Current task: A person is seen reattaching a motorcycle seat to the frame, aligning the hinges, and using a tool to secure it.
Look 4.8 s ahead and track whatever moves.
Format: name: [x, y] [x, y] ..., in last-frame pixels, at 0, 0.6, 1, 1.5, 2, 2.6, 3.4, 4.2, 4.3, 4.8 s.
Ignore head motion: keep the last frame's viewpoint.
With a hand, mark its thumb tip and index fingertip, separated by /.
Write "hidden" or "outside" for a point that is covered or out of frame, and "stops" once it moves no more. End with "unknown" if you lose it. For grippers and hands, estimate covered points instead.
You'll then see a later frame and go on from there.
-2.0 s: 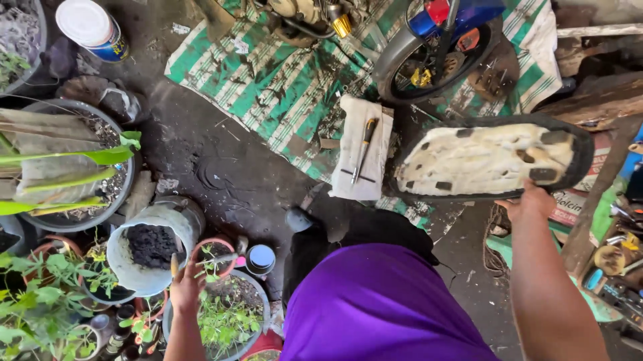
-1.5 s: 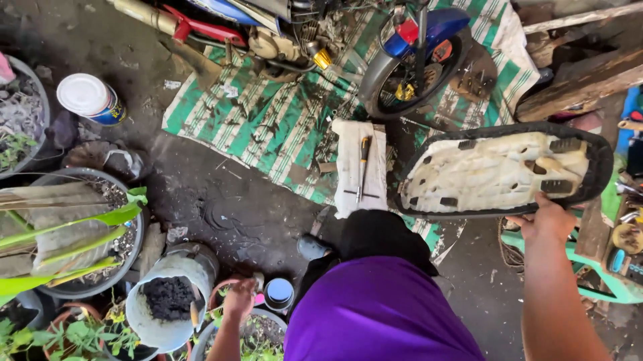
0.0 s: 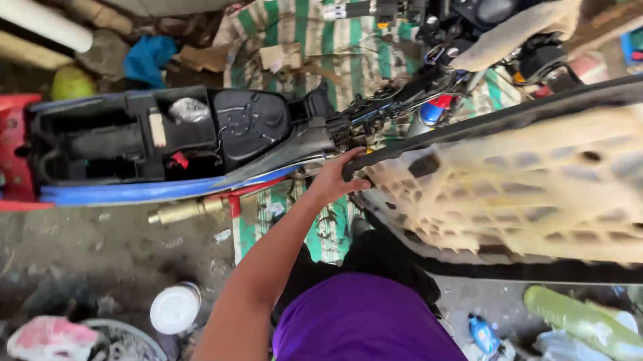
motorcycle seat with black cover and cream underside: [522, 186] [561, 80] [548, 39] [503, 9] [509, 1] outside outside outside outside outside
left hand: [373, 177]/[364, 146] [464, 4]/[445, 24] outside [372, 40]/[372, 39] [402, 59]/[382, 61] [407, 42]/[390, 43] [446, 95]/[462, 85] [453, 91]/[454, 83] [452, 93]/[460, 81] [449, 92]/[451, 89]

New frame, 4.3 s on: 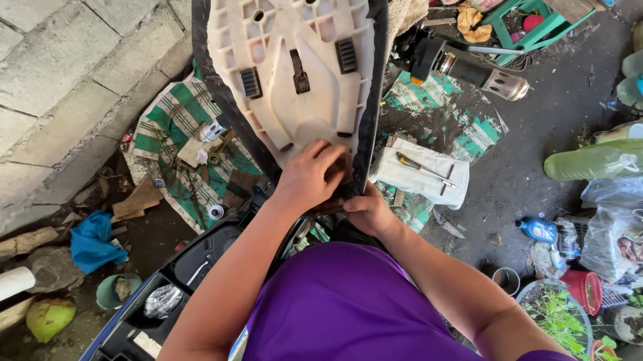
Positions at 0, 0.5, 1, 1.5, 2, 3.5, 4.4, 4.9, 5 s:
motorcycle seat with black cover and cream underside: [293, 55] [295, 57] [292, 58] [293, 62] [295, 63] [288, 29] [288, 44] [283, 33] [281, 31]
left hand: [343, 167]/[341, 154] [340, 164]/[339, 162] [338, 166]/[336, 162] [339, 169]/[341, 155] [337, 166]/[338, 163] [337, 170]/[339, 165] [299, 168]/[297, 162] [310, 172]/[295, 172] [311, 175]/[295, 173]

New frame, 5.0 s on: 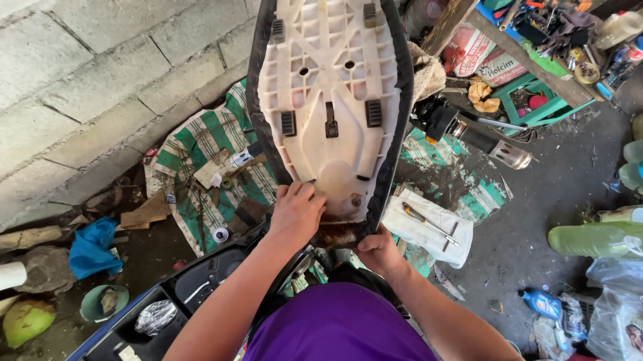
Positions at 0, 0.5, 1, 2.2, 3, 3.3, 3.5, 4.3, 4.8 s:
motorcycle seat with black cover and cream underside: [328, 78] [328, 76] [329, 78] [331, 81] [331, 82] [331, 82] [332, 83] [336, 98] [336, 105]

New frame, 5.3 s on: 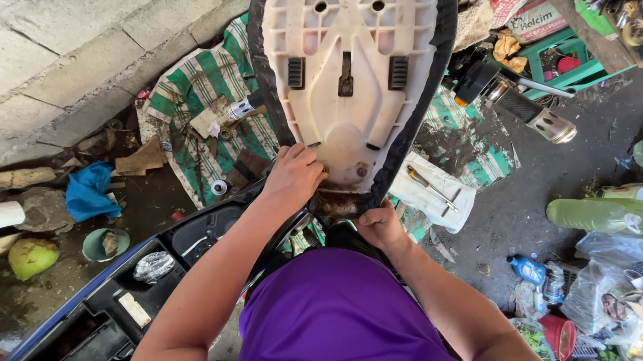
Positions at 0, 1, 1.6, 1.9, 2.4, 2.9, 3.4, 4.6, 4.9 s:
motorcycle seat with black cover and cream underside: [349, 52] [346, 51] [347, 55] [347, 56] [344, 56] [345, 56] [347, 57] [356, 69] [351, 72]
left hand: [333, 165]/[322, 164] [326, 165]/[313, 157] [299, 144]/[314, 133] [357, 168]/[360, 165] [361, 172]/[348, 180] [357, 179]/[352, 172] [270, 145]/[288, 139] [300, 140]/[291, 151] [271, 111]/[277, 140]
right hand: [361, 228]/[350, 186] [361, 227]/[351, 187] [361, 230]/[351, 185] [359, 229]/[350, 189] [358, 229]/[352, 201] [359, 229]/[353, 205] [361, 228]/[350, 187] [434, 81]/[409, 70] [417, 108]/[405, 89]

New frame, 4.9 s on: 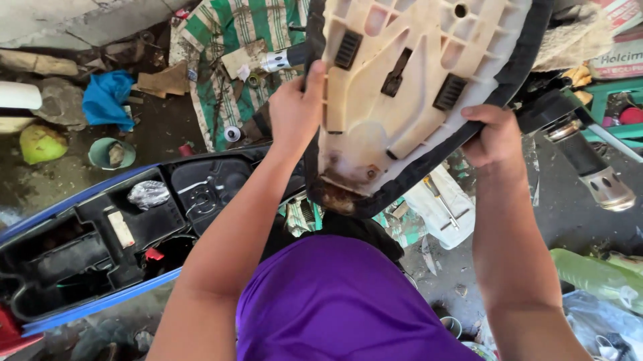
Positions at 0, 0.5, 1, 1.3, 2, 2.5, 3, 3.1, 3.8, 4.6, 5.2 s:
motorcycle seat with black cover and cream underside: [417, 52] [434, 71] [458, 103] [454, 112] [444, 122] [444, 121] [442, 118] [442, 120] [440, 128] [435, 123] [428, 116]
left hand: [323, 67]/[316, 101] [308, 70]/[303, 88] [337, 63]/[335, 74] [336, 72]/[331, 72] [325, 85]/[311, 87] [323, 87]/[310, 90] [302, 115]/[301, 103] [302, 150]/[289, 120] [307, 149]/[291, 135] [304, 148]/[286, 147] [303, 144]/[288, 142]
right hand: [470, 113]/[463, 90] [442, 159]/[453, 129] [429, 202]/[440, 185] [407, 202]/[419, 186] [387, 207]/[407, 192] [385, 210]/[405, 195] [381, 200]/[404, 183] [380, 203]/[403, 186] [369, 211]/[394, 191] [362, 214]/[390, 191] [359, 210]/[386, 185]

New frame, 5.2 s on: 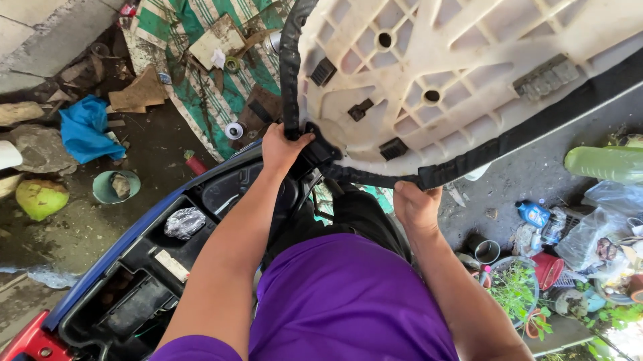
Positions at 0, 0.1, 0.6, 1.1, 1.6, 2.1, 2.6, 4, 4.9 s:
left hand: [311, 135]/[295, 138] [313, 136]/[295, 137] [314, 138]/[295, 136] [301, 135]/[282, 127] [291, 163]/[305, 137] [296, 155]/[308, 140] [301, 147]/[308, 139] [310, 134]/[307, 133] [312, 138]/[308, 130]
right hand: [394, 189]/[418, 157] [395, 189]/[418, 156] [385, 197]/[402, 170] [393, 195]/[417, 159] [393, 195]/[417, 160] [392, 196]/[416, 161] [391, 196]/[414, 162] [388, 199]/[411, 163] [390, 199]/[411, 167]

